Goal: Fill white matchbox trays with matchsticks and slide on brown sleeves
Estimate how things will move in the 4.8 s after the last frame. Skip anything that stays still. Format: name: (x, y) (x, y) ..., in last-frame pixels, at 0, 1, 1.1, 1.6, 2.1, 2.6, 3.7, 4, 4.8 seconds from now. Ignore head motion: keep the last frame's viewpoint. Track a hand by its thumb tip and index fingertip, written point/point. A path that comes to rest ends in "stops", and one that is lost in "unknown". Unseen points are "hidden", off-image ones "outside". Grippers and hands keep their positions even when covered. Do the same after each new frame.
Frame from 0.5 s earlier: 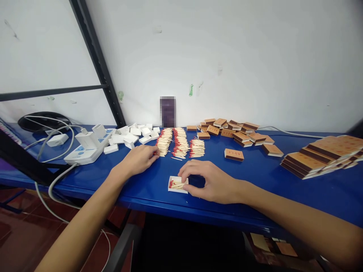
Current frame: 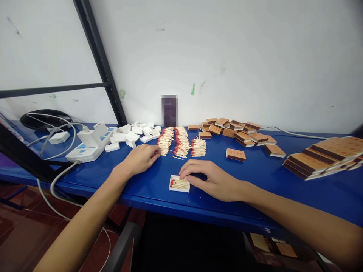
left hand: (158, 155)/(158, 157) (175, 170)/(172, 175) (179, 178)/(177, 180) (175, 156)/(174, 157) (176, 160)/(173, 165) (180, 156)/(179, 157) (179, 171)/(179, 170) (182, 155)/(181, 155) (181, 177)/(179, 177)
right hand: (186, 178)/(181, 183) (202, 156)/(202, 159) (201, 156)/(201, 160) (199, 156)/(200, 160) (189, 167)/(190, 171) (201, 157)/(200, 158) (203, 153)/(203, 155) (202, 154)/(203, 157) (202, 157)/(203, 161)

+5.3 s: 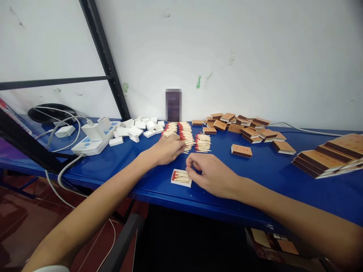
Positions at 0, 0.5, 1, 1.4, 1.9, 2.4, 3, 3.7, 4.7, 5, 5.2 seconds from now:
left hand: (184, 149)/(181, 152) (186, 155)/(184, 159) (183, 150)/(181, 151) (183, 156)/(181, 158) (182, 148)/(181, 151) (181, 148)/(179, 151) (181, 149)/(180, 151) (182, 150)/(180, 153) (181, 148)/(177, 150) (182, 166)/(178, 169) (184, 156)/(181, 159)
right hand: (190, 166)/(193, 170) (204, 152)/(203, 154) (198, 154)/(199, 158) (205, 149)/(205, 152) (207, 150)/(208, 155) (190, 166)/(194, 173) (205, 151)/(206, 154) (196, 156)/(197, 161) (208, 150)/(208, 153) stops

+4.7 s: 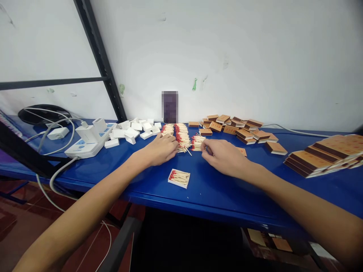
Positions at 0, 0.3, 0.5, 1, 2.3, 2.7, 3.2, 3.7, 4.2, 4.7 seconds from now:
white matchbox tray: (179, 178) (179, 178) (179, 178) (179, 178) (179, 178) (179, 178) (179, 178) (179, 178) (180, 179) (187, 180)
left hand: (177, 150)/(173, 152) (177, 168)/(174, 171) (180, 158)/(177, 161) (180, 161)/(178, 163) (184, 151)/(180, 155) (183, 149)/(181, 152) (181, 157)/(180, 159) (174, 156)/(174, 159) (175, 184)/(183, 168) (175, 153)/(177, 151)
right hand: (203, 152)/(203, 154) (202, 151)/(203, 154) (202, 150)/(202, 153) (201, 152)/(201, 154) (203, 150)/(203, 152) (202, 152)/(203, 154) (202, 152)/(203, 156) (195, 161)/(198, 165) (195, 157)/(201, 161) (199, 159)/(199, 160)

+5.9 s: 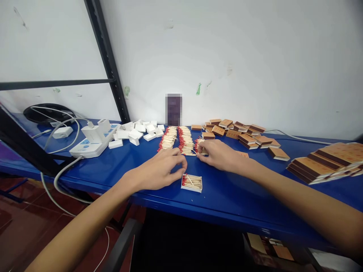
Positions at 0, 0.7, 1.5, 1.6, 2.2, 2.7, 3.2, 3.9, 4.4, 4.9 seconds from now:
left hand: (186, 170)/(185, 173) (188, 159)/(191, 155) (184, 154)/(182, 154) (184, 153)/(182, 153) (191, 176)/(192, 175) (182, 159)/(183, 161) (189, 171)/(190, 174) (193, 183)/(192, 181) (191, 179)/(189, 181) (188, 191)/(189, 186)
right hand: (199, 156)/(201, 155) (210, 164)/(210, 164) (208, 158)/(206, 161) (205, 157)/(203, 159) (191, 160)/(195, 163) (201, 174)/(206, 180) (200, 172)/(199, 174) (200, 178)/(199, 181) (197, 184)/(196, 184) (204, 177)/(198, 175)

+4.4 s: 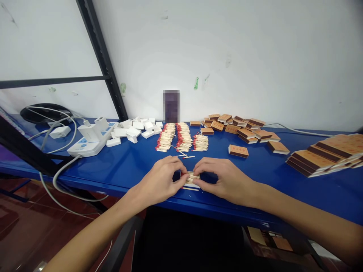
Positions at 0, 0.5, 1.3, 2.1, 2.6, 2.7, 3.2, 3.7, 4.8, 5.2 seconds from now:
white matchbox tray: (191, 180) (191, 179) (192, 178) (190, 178) (192, 179) (191, 180) (191, 181) (193, 186) (197, 187) (196, 188)
brown matchbox sleeve: (238, 151) (238, 151) (238, 151) (238, 151) (227, 169) (218, 182) (212, 184) (213, 186) stops
left hand: (188, 175)/(187, 177) (186, 187)/(186, 182) (190, 189)/(186, 189) (190, 186)/(192, 170) (189, 186)/(194, 172) (190, 186)/(194, 174) (191, 187)/(196, 178) (188, 194)/(198, 182) (182, 194)/(202, 185) (182, 196)/(203, 187)
right hand: (194, 180)/(194, 180) (202, 173)/(196, 170) (201, 184)/(194, 176) (208, 174)/(201, 163) (234, 175)/(226, 161) (226, 187)/(218, 175) (219, 194)/(212, 182) (220, 195)/(213, 180) (221, 198)/(211, 182) (220, 196)/(210, 183)

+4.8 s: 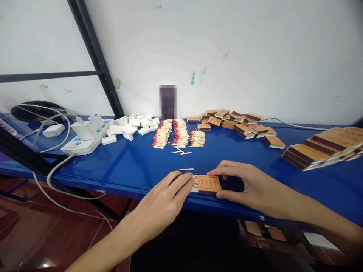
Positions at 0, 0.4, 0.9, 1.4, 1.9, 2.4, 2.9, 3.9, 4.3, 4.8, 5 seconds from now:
brown matchbox sleeve: (209, 184) (209, 184) (206, 183) (213, 184) (213, 183) (211, 183) (210, 182) (197, 185) (229, 169) (326, 150) (319, 148)
left hand: (177, 191)/(197, 181) (178, 192)/(198, 183) (184, 192)/(198, 184) (182, 192)/(197, 184) (187, 193)/(199, 180) (190, 192)/(197, 178) (190, 195)/(197, 180) (187, 208)/(192, 169) (187, 199)/(194, 169) (177, 170)/(180, 165) (177, 171)/(181, 166)
right hand: (216, 193)/(207, 178) (215, 192)/(206, 179) (214, 192)/(205, 179) (219, 192)/(212, 181) (219, 190)/(213, 178) (218, 190)/(212, 179) (218, 191)/(211, 178) (200, 193)/(193, 179) (231, 183)/(223, 170) (312, 153)/(311, 153) (305, 147)/(302, 143)

